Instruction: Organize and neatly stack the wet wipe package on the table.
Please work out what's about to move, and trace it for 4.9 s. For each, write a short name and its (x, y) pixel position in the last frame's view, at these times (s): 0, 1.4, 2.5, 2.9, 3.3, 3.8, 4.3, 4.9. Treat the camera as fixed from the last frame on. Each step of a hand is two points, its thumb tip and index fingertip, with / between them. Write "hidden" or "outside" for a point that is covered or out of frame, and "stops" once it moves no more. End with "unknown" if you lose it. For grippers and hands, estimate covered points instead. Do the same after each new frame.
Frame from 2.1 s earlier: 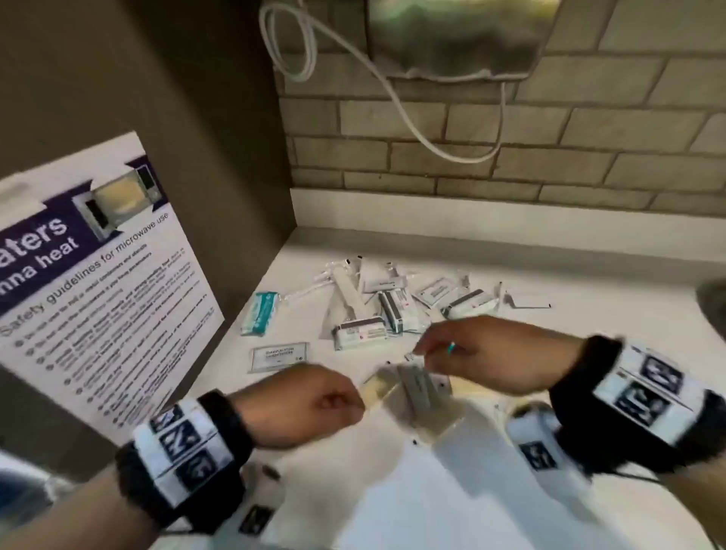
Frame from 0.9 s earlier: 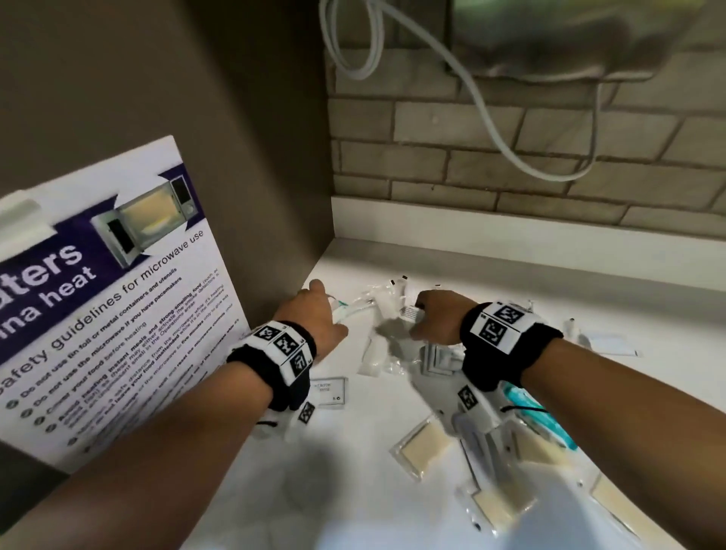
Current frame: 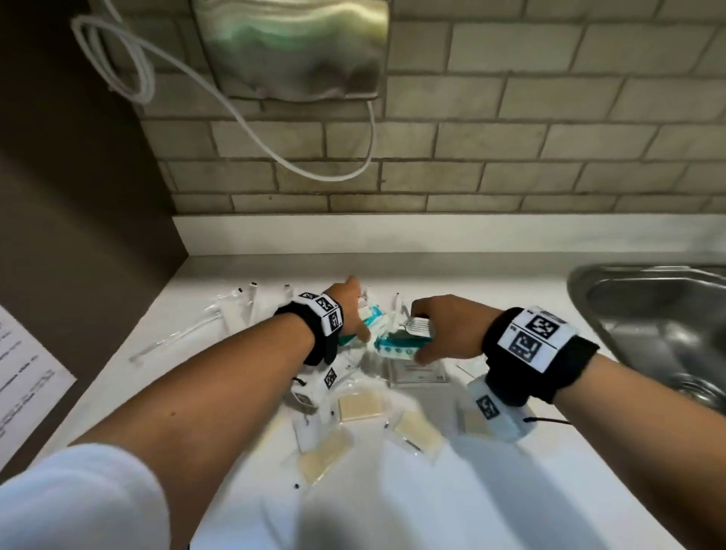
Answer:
teal wet wipe pack: (415, 327) (579, 321) (559, 402) (566, 402) (550, 373) stops
teal wet wipe pack: (400, 344) (400, 344) (400, 344) (400, 344) (527, 352) (540, 347) stops
teal wet wipe pack: (372, 319) (513, 285) (515, 294) (533, 299) (535, 312) (536, 271) (536, 288) (533, 296)
teal wet wipe pack: (363, 311) (506, 280) (508, 288) (528, 292) (533, 304) (521, 280) (491, 270) (492, 264)
left hand: (374, 339)/(357, 294) (502, 309)/(493, 274) (503, 318)/(495, 281) (520, 321)/(519, 285) (534, 334)/(527, 308) (544, 279)/(526, 265) (488, 258)/(483, 256) (489, 261)/(480, 249)
right hand: (415, 357)/(414, 330) (554, 345)/(558, 325) (557, 383)/(576, 391) (563, 392)/(541, 327) (560, 383)/(550, 340) (535, 290)/(529, 253) (545, 297)/(550, 285) (533, 310)/(548, 285)

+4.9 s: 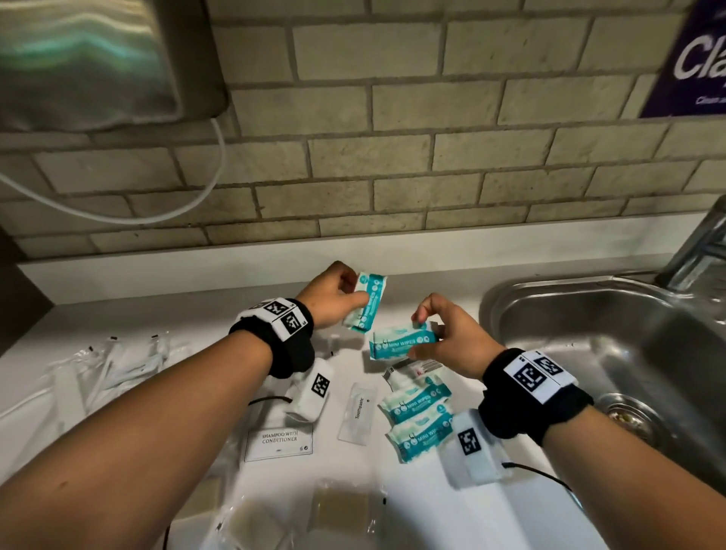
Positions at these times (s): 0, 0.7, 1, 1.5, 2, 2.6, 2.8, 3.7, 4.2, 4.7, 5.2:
teal wet wipe pack: (421, 432) (421, 432) (421, 432) (421, 432) (432, 441) (409, 400) (409, 400) (409, 400) (409, 400) (412, 406) (414, 410)
teal wet wipe pack: (414, 399) (414, 399) (414, 399) (414, 399) (434, 405) (412, 375) (405, 374) (405, 374) (405, 374) (409, 377) (412, 378)
teal wet wipe pack: (408, 372) (408, 372) (408, 372) (433, 363) (456, 354) (423, 435) (421, 427) (423, 433) stops
teal wet wipe pack: (403, 341) (402, 349) (401, 351) (398, 354) (410, 353) stops
teal wet wipe pack: (365, 302) (394, 329) (399, 330) stops
left hand: (366, 297)/(357, 283) (395, 320)/(395, 316) (405, 343)/(396, 324) (400, 348)/(399, 319) (439, 441)/(436, 394) (411, 379)/(409, 353) (385, 345)/(376, 325) (383, 345)/(377, 324) (388, 342)/(378, 328) (382, 388)/(377, 378) (391, 388)/(384, 378)
right hand: (410, 355)/(420, 326) (415, 349)/(423, 328) (412, 353)/(425, 335) (387, 383)/(424, 340) (460, 323)/(468, 312) (440, 421)/(441, 421) (437, 422)/(445, 404) (414, 348)/(417, 322) (414, 348)/(419, 322) (428, 409)/(441, 384) (429, 410)/(444, 394)

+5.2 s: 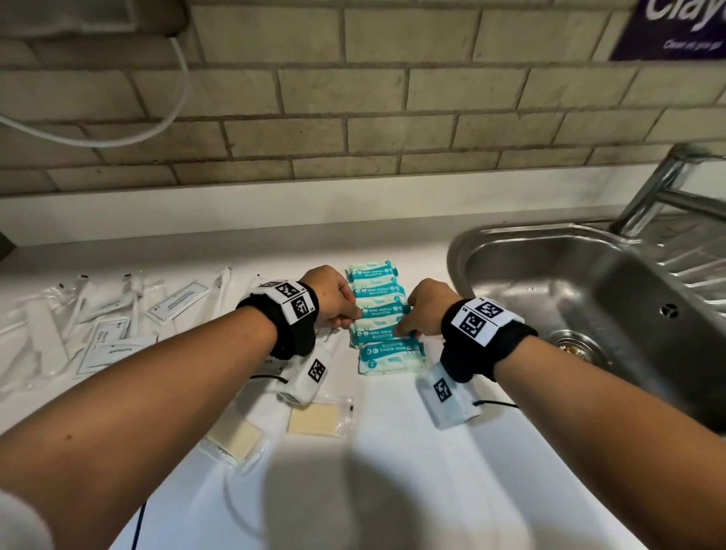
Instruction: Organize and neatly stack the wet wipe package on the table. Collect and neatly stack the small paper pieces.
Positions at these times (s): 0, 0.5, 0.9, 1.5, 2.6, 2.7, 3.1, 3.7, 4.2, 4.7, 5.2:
teal wet wipe pack: (380, 332) (355, 315) stops
teal wet wipe pack: (391, 356) (373, 359) (363, 360) (362, 359) (385, 321) stops
stack of white shampoo sachets: (178, 302) (178, 302) (178, 302) (178, 302) (181, 295) (178, 284) (73, 293) outside outside (2, 349) (28, 338)
white shampoo sachet: hidden hidden hidden hidden (201, 354) (172, 351) (147, 372) (138, 359) (25, 356) hidden hidden
left hand: (361, 317)/(355, 308) (370, 319)/(374, 276) (367, 320)/(371, 283) (370, 315)/(372, 292) (177, 311)/(167, 307) (165, 301)/(164, 291) (69, 304)/(81, 283) outside (1, 325)/outside outside (8, 345)/(27, 318)
right hand: (394, 334)/(408, 320) (391, 373)/(372, 348) (378, 356)/(358, 346) (374, 365)/(361, 337) (216, 360)/(200, 350) (188, 361)/(174, 346) (153, 377)/(142, 360) (139, 376)/(148, 340) (21, 396)/(22, 361) (41, 356)/(49, 330) (41, 347)/(73, 314)

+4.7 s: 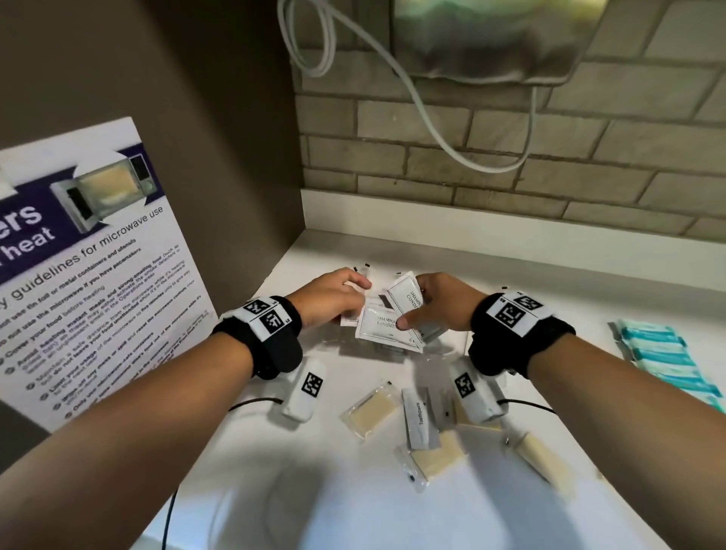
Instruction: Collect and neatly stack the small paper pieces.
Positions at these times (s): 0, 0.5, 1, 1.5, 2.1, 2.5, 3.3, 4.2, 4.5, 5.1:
stack of white shampoo sachets: (380, 315) (384, 310) (360, 277) (336, 260) (301, 249) (290, 255) (263, 248) (448, 311) (555, 329) (577, 391)
white shampoo sachet: (285, 365) (285, 365) (285, 365) (285, 365) (285, 365) (285, 365) (277, 381) (482, 334) hidden hidden
left hand: (361, 305)/(373, 293) (367, 312)/(378, 293) (355, 266)/(358, 257) (320, 248)/(324, 233) (283, 240)/(291, 229) (272, 245)/(281, 235) (243, 241)/(251, 229) (439, 262)/(445, 277) (545, 329)/(546, 302) (557, 395)/(557, 384)
right hand: (399, 329)/(397, 308) (390, 320)/(404, 299) (366, 311)/(374, 255) (407, 355)/(404, 349) (392, 325)/(379, 315) (390, 332)/(384, 324) (275, 391)/(274, 349) (457, 329)/(469, 300) (551, 350)/(558, 302) (578, 409)/(576, 381)

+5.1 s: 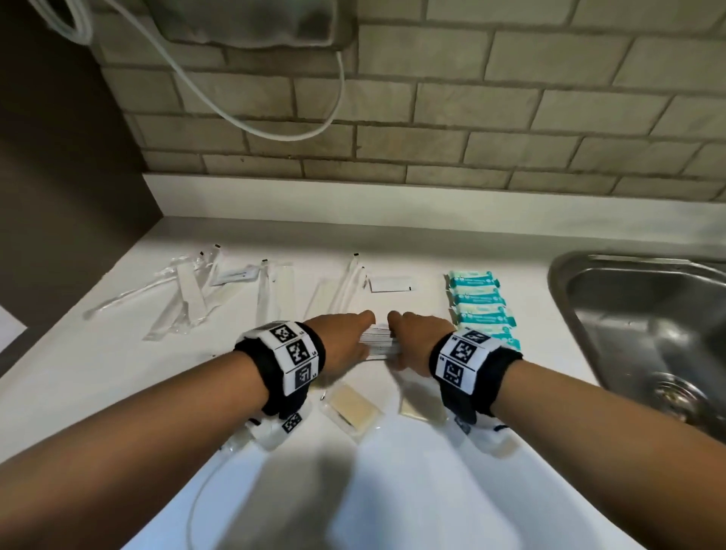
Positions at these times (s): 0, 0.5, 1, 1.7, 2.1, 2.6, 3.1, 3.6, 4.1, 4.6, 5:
stack of white shampoo sachets: (379, 340) (379, 342) (386, 274) (348, 235) (345, 236) (341, 236) (338, 240) (319, 251) (276, 251) (271, 258) (270, 250)
white toothpaste sachet: (424, 335) (424, 335) (424, 335) (391, 344) (373, 348) (383, 352) (383, 352) (383, 352) (369, 352) (351, 364) (315, 348)
white toothpaste sachet: (391, 285) (391, 285) (391, 285) (391, 285) (391, 285) (380, 284) (395, 296) (383, 340) (376, 345) (355, 359) (319, 344)
left hand: (368, 347)/(367, 337) (379, 354)/(377, 326) (381, 274)/(378, 259) (332, 227)/(328, 219) (329, 228)/(326, 220) (325, 228)/(322, 221) (322, 232)/(319, 225) (302, 244)/(301, 233) (257, 245)/(256, 236) (250, 252)/(249, 243) (248, 245)/(248, 235)
right hand: (390, 356)/(393, 332) (385, 358)/(389, 337) (396, 296)/(401, 271) (420, 326)/(410, 317) (383, 341)/(376, 342) (382, 290)/(386, 270) (396, 282)/(400, 292) (380, 323)/(393, 332) (384, 351)/(389, 345) (369, 365)/(362, 358) (326, 347)/(324, 346)

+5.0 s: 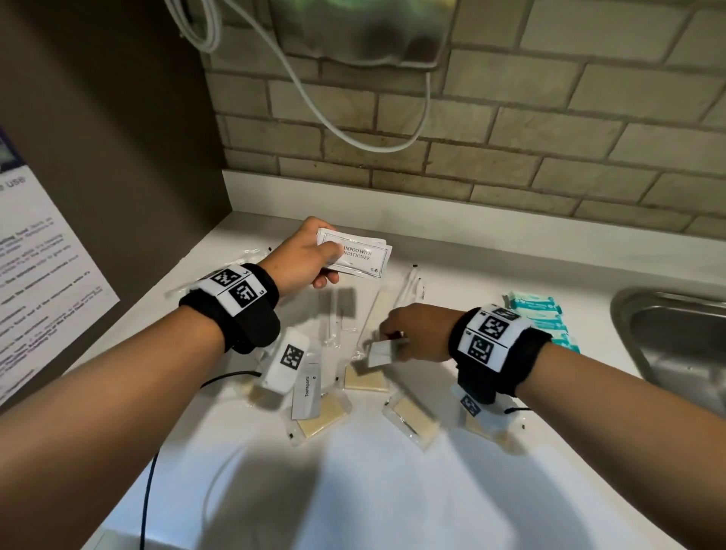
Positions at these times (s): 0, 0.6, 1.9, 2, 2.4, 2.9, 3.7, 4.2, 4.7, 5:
stack of white shampoo sachets: (355, 253) (270, 265) (401, 268) (412, 269) (434, 274) (457, 275) (464, 288) stops
white toothpaste sachet: (383, 352) hidden (440, 363) (441, 363) (459, 368) stops
white toothpaste sachet: (387, 348) hidden (453, 362) (454, 362) (463, 365) stops
left hand: (337, 246)/(336, 237) (251, 261)/(248, 253) (385, 257)/(383, 250) (397, 260)/(393, 252) (419, 264)/(416, 257) (467, 278)/(456, 263) (457, 306)/(450, 287) (460, 305)/(457, 292) stops
right hand: (398, 352)/(394, 351) (322, 379)/(296, 370) (461, 360)/(465, 362) (461, 357)/(463, 356) (458, 314)/(476, 254) (474, 305)/(467, 280) (475, 305)/(467, 284) (483, 304)/(474, 288) (477, 308)/(475, 293) (477, 307)/(475, 294)

